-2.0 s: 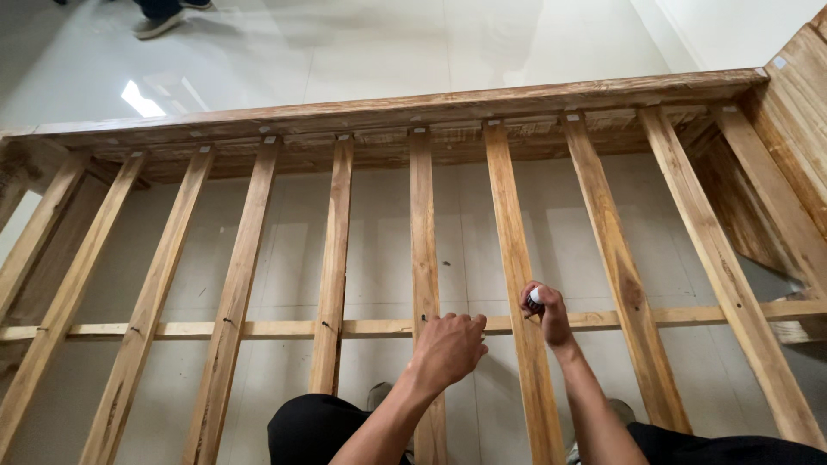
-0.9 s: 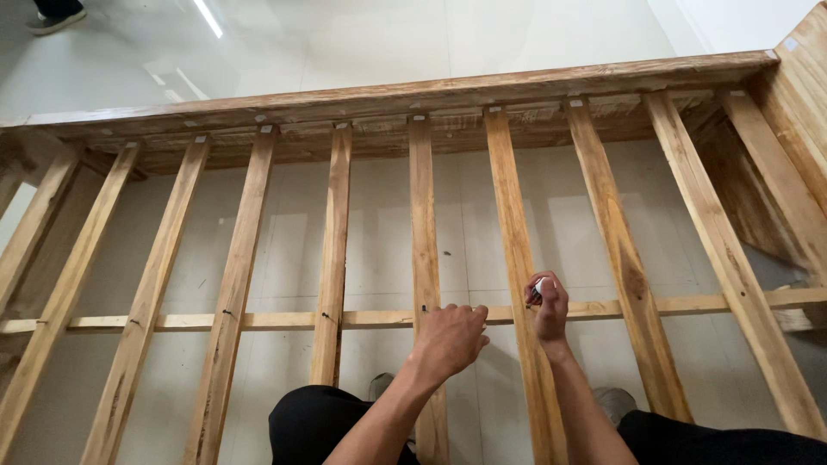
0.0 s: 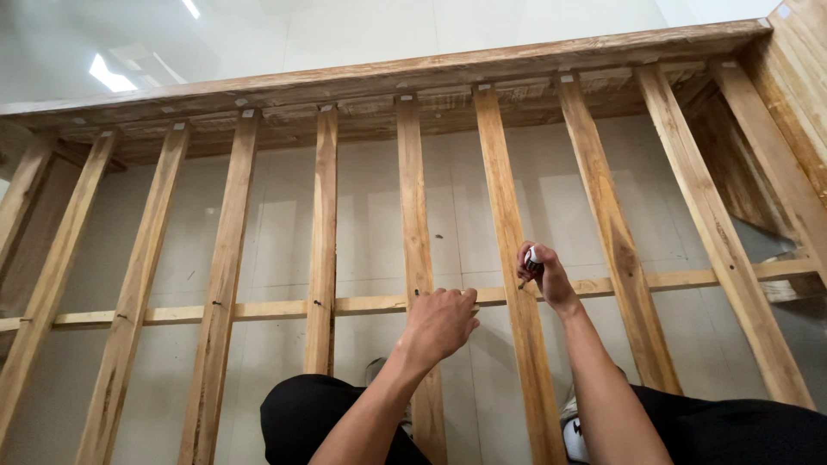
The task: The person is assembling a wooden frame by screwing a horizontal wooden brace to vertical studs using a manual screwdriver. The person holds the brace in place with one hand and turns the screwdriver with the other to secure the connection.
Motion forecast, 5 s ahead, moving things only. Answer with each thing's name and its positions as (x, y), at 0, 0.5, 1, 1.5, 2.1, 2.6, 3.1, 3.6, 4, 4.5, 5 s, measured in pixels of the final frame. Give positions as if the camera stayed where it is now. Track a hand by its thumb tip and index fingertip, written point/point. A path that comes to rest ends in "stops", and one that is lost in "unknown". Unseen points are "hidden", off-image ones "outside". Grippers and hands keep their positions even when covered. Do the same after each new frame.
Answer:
right hand: (536, 241)/(520, 264) (562, 248)/(531, 261) (545, 254)/(519, 273) (546, 252)/(527, 271) (531, 255)/(517, 274) (532, 255)/(520, 277) (534, 253)/(520, 264) (544, 250)/(526, 267) (533, 248)/(522, 276) (539, 261)/(524, 270) (530, 261)/(522, 270)

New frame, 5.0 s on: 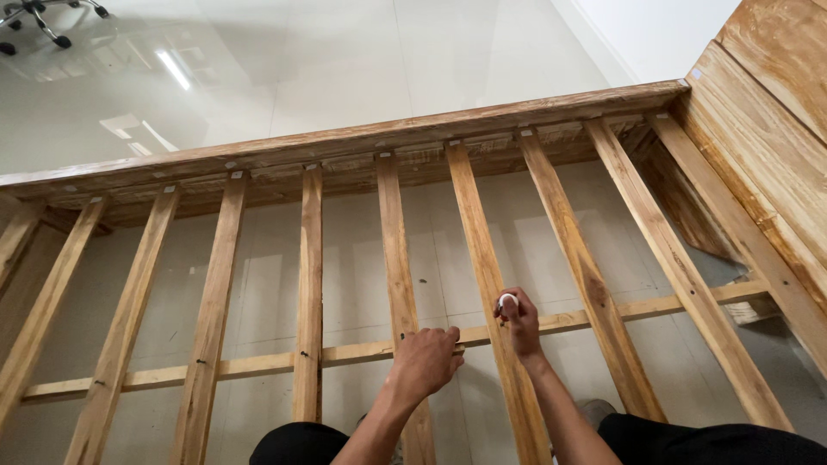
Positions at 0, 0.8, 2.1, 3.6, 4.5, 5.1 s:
right hand: (506, 296)/(500, 305) (518, 284)/(500, 305) (531, 284)/(511, 295) (523, 283)/(505, 295) (521, 287)/(517, 293) (518, 289)/(499, 299)

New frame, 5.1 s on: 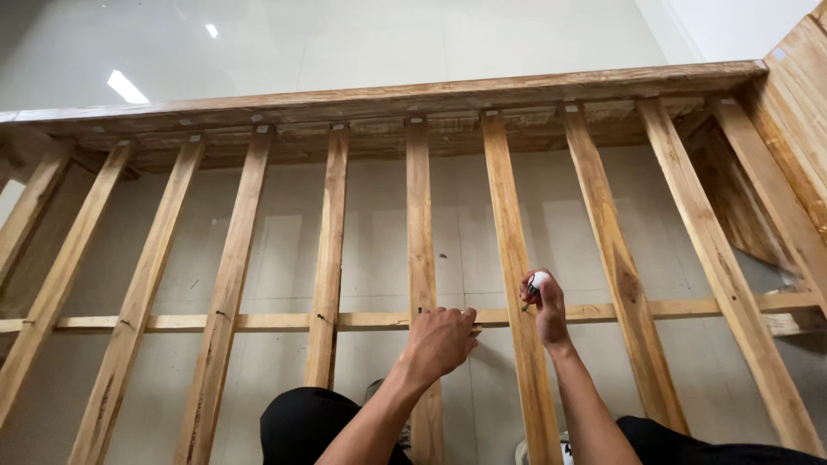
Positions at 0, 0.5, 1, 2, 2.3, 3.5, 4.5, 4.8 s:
red and white screwdriver: (535, 287) (541, 285) (541, 285) (538, 292) (536, 288) (583, 290) (537, 283) (540, 286)
right hand: (547, 274)/(525, 282) (555, 268)/(537, 275) (557, 278)/(538, 281) (531, 290)/(529, 287) (543, 280)/(525, 288) (624, 286)/(576, 282) (545, 273)/(523, 289) (543, 270)/(530, 278)

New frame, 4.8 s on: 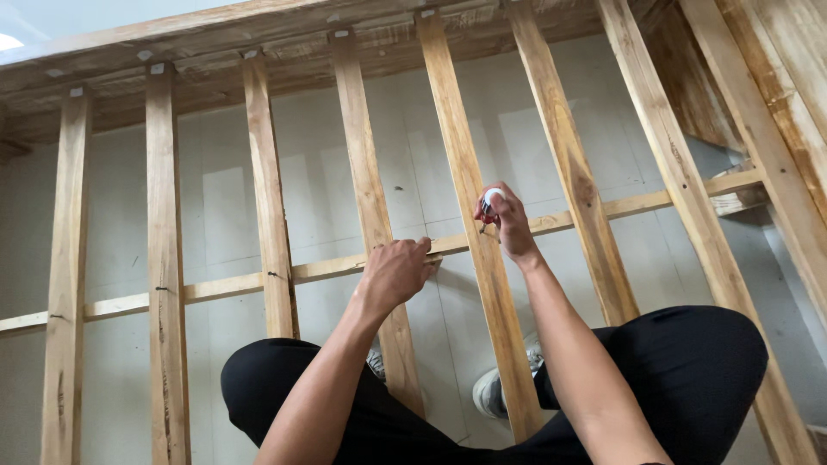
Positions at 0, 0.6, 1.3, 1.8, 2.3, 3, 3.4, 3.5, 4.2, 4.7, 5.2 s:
red and white screwdriver: (490, 207) (487, 208) (492, 205) (499, 205) (494, 206) (497, 203) (497, 208) (498, 209) (496, 214) (496, 202) (596, 180)
left hand: (430, 273)/(424, 256) (430, 273)/(424, 256) (430, 274)/(423, 256) (431, 274)/(424, 256) (440, 274)/(432, 257) (487, 232)/(485, 209) (492, 230)/(485, 210) (492, 230)/(485, 209) (489, 236)/(487, 219) (494, 223)/(491, 207) (575, 212)/(585, 175)
right hand: (491, 190)/(480, 200) (489, 193)/(479, 195) (494, 186)/(487, 191) (504, 186)/(504, 186) (495, 191)/(491, 187) (498, 199)/(497, 187) (491, 218)/(495, 199) (492, 216)/(494, 200) (494, 227)/(497, 203) (498, 217)/(500, 189) (584, 191)/(593, 164)

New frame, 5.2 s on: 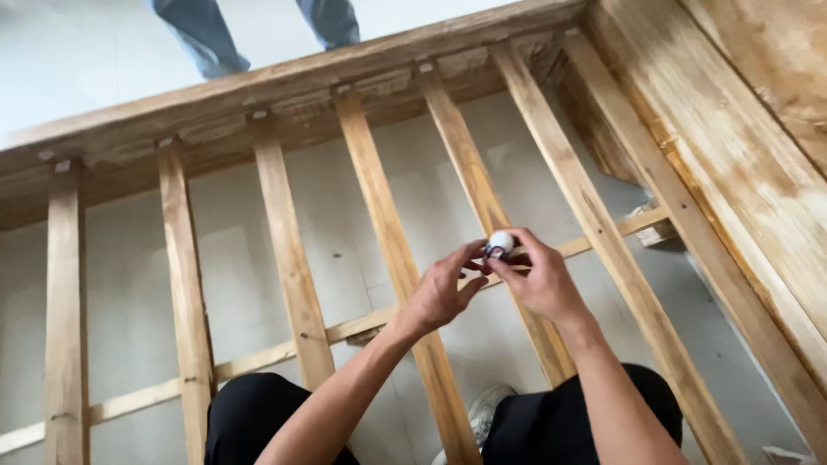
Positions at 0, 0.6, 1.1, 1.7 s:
red and white screwdriver: (498, 248) (544, 236) stops
left hand: (484, 280)/(488, 243) (514, 270)/(534, 233) stops
right hand: (488, 260)/(494, 232) (541, 244)/(545, 217) stops

